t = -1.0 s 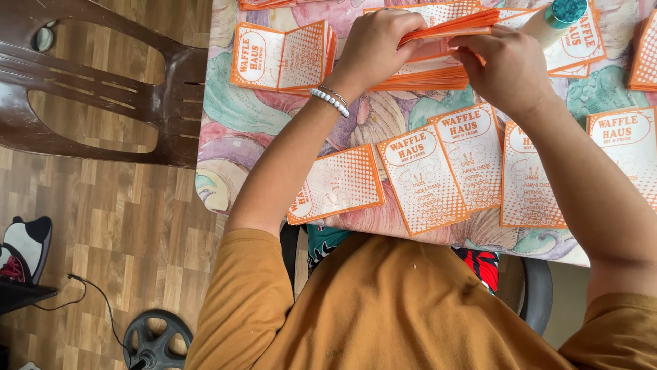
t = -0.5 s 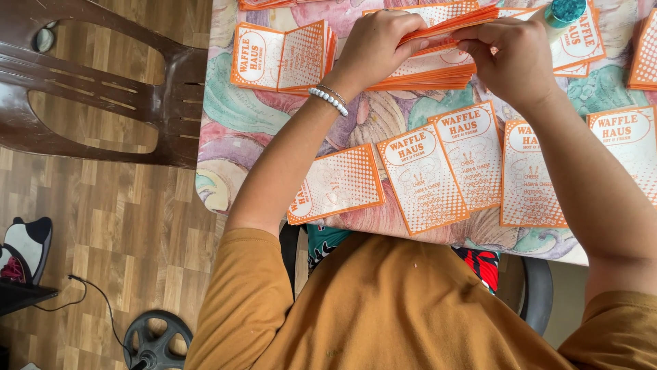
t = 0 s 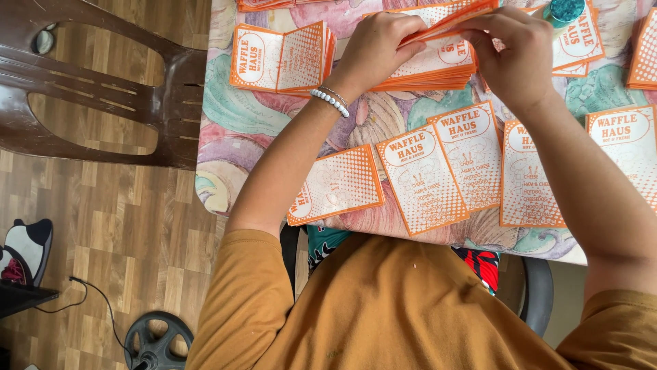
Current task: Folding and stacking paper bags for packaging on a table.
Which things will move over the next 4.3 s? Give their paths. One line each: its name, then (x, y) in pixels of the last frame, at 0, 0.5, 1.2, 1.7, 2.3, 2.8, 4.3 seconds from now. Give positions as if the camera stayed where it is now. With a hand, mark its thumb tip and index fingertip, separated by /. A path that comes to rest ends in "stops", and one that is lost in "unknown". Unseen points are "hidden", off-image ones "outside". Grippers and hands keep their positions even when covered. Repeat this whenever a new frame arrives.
bunch of orange and white paper bags: (452, 20) (449, 18) (447, 14) (444, 15) (443, 13) (443, 12) (439, 52)
left hand: (424, 46)/(420, 35) (421, 38)/(416, 36) (421, 35)/(414, 33) (421, 35)/(415, 33) (419, 32)/(418, 31) (418, 31)/(417, 30) (421, 86)/(419, 49)
right hand: (468, 26)/(464, 30) (455, 65)/(449, 63) (465, 44)/(455, 41) (456, 69)/(450, 65) (453, 49)/(449, 43) (451, 45)/(452, 46) (492, 45)/(465, 32)

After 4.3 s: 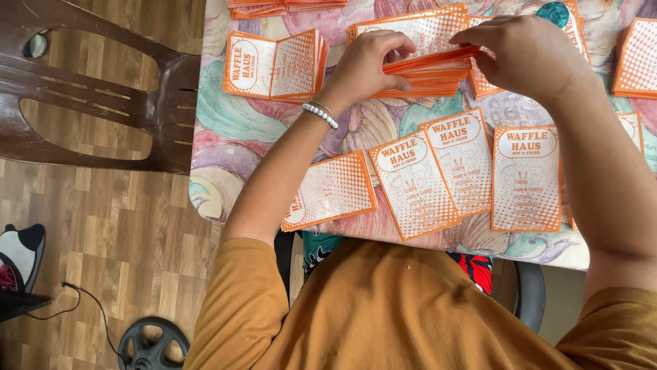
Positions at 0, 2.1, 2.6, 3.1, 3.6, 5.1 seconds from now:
bunch of orange and white paper bags: (431, 60) (483, 13) (329, 192) (401, 249) (434, 260) (332, 213)
left hand: (414, 92)/(411, 56) (401, 100)/(356, 30) (346, 237)/(367, 174) (383, 303)/(421, 255) (394, 290)/(405, 244) (331, 236)/(329, 250)
right hand: (483, 53)/(456, 40) (504, 44)/(482, 28) (358, 254)/(377, 198) (406, 256)/(418, 236) (427, 254)/(435, 247) (453, 210)/(464, 213)

